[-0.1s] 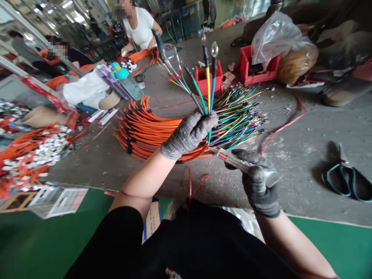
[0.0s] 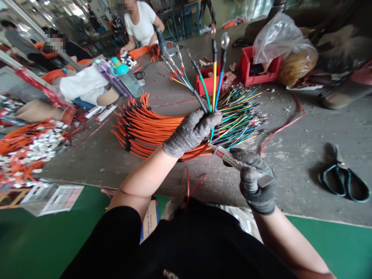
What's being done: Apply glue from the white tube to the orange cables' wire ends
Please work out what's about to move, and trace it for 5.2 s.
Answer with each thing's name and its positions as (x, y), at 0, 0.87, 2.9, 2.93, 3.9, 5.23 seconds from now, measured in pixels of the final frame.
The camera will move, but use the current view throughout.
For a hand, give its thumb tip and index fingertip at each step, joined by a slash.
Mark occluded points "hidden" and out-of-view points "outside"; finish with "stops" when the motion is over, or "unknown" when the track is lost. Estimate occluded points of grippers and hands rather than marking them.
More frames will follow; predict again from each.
white glue tube: (235, 162) (235, 168) (235, 173) (235, 174) (267, 171) (277, 186)
orange cable with colored wires: (195, 155) (193, 155) hidden hidden (200, 158) (210, 163)
right hand: (242, 170)/(232, 159) (234, 176)/(231, 164) (242, 155)/(225, 168) (243, 155)/(226, 168) (289, 145)/(265, 151) (305, 159)/(283, 167)

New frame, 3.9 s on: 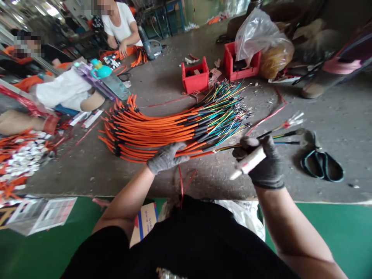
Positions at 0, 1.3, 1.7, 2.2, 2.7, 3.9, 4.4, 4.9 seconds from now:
white glue tube: (250, 163) (259, 176) (259, 176) (258, 175) (264, 189) (240, 152) (247, 160) (247, 158)
orange cable with colored wires: (189, 157) (199, 161) (200, 161) (201, 164) (190, 174) stops
orange cable with colored wires: hidden hidden hidden hidden (188, 153) (192, 160) (194, 159) (187, 162)
left hand: (188, 157)/(186, 148) (224, 161)/(226, 158) (227, 160)/(227, 159) (229, 166)/(232, 160) (192, 160)/(195, 157) (184, 158)/(194, 162) (214, 139)/(220, 140) (212, 148)/(210, 151)
right hand: (267, 137)/(247, 144) (281, 149)/(264, 158) (282, 147)/(259, 155) (280, 149)/(255, 153) (279, 168)/(256, 169) (261, 114)/(230, 124) (275, 126)/(231, 133) (266, 124)/(236, 130)

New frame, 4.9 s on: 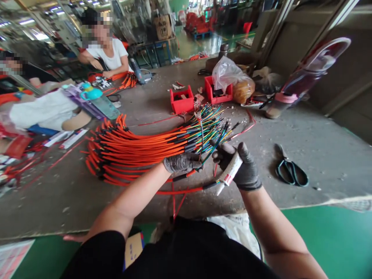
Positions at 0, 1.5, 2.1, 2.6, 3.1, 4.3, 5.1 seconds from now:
white glue tube: (231, 170) (219, 161) (209, 166) (209, 173) (208, 179) (201, 186) (202, 181)
orange cable with colored wires: (178, 178) (173, 175) (167, 174) (169, 172) (168, 174) (167, 194) (166, 190)
left hand: (201, 163)/(200, 166) (195, 158)/(195, 154) (193, 189)/(193, 160) (179, 166)/(182, 153) (182, 145)/(187, 140) (187, 253)/(191, 257) (180, 227)/(182, 228)
right hand: (241, 142)/(219, 146) (239, 146)/(219, 144) (223, 157)/(208, 161) (219, 171)/(204, 167) (210, 185)/(201, 172) (198, 170)/(197, 182) (207, 164)/(200, 172)

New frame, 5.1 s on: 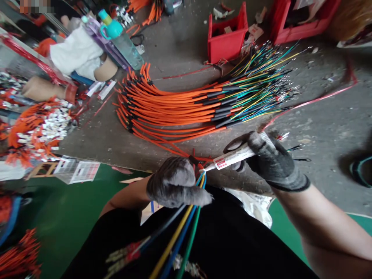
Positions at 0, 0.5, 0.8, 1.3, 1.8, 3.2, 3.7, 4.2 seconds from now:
white glue tube: (237, 156) (249, 155) (258, 145) (275, 163) (270, 166) (248, 142) (283, 139) (244, 155)
orange cable with colored wires: (189, 156) (203, 150) (204, 145) (201, 141) (208, 144) (213, 152) stops
orange cable with colored wires: hidden hidden hidden hidden (199, 133) (202, 141) (203, 140) (201, 136)
left hand: (202, 200)/(203, 200) (254, 123)/(248, 124) (221, 131)/(226, 127) (214, 147)/(212, 150) (232, 144)/(233, 143) (226, 135)/(234, 131) (236, 132)/(234, 136) (238, 120)/(229, 129)
right hand: (255, 136)/(235, 145) (270, 145)/(244, 143) (295, 124)/(260, 131) (307, 134)/(279, 142) (317, 138)/(277, 140) (275, 107)/(244, 119) (339, 81)/(280, 102) (271, 132)/(240, 123)

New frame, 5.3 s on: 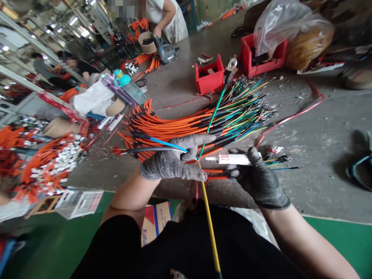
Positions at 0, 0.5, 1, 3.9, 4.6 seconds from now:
white glue tube: (234, 159) (233, 165) (228, 167) (253, 159) (264, 172)
orange cable with colored wires: (187, 164) (184, 164) (184, 165) (199, 160) (204, 162)
left hand: (211, 178)/(213, 141) (208, 181)/(208, 148) (205, 130)/(199, 135) (192, 160)/(190, 151) (224, 161)/(228, 159)
right hand: (251, 148)/(231, 152) (246, 162)/(223, 159) (229, 175)/(220, 160) (278, 140)/(249, 141) (292, 151)/(275, 158)

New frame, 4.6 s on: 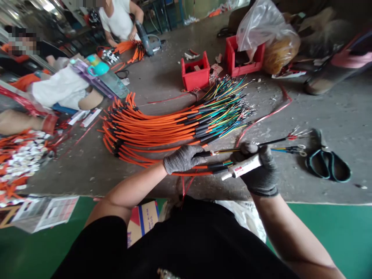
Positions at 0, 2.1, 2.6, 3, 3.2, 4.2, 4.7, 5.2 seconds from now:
white glue tube: (244, 167) (241, 150) (239, 153) (248, 147) (247, 148) (230, 179) (235, 157) (232, 160)
orange cable with colored wires: (189, 158) (196, 166) (195, 169) stops
orange cable with colored wires: hidden (194, 152) (189, 148) (200, 154) (197, 155) (192, 160) (190, 159) hidden
left hand: (209, 158)/(212, 155) (201, 164)/(197, 169) (217, 142)/(216, 139) unknown
right hand: (267, 146)/(253, 153) (258, 135)/(240, 136) (255, 143)/(238, 145) (274, 116)/(245, 129) (275, 115)/(243, 128) (257, 169)/(223, 156) (250, 147)/(230, 153) (247, 155)/(223, 154)

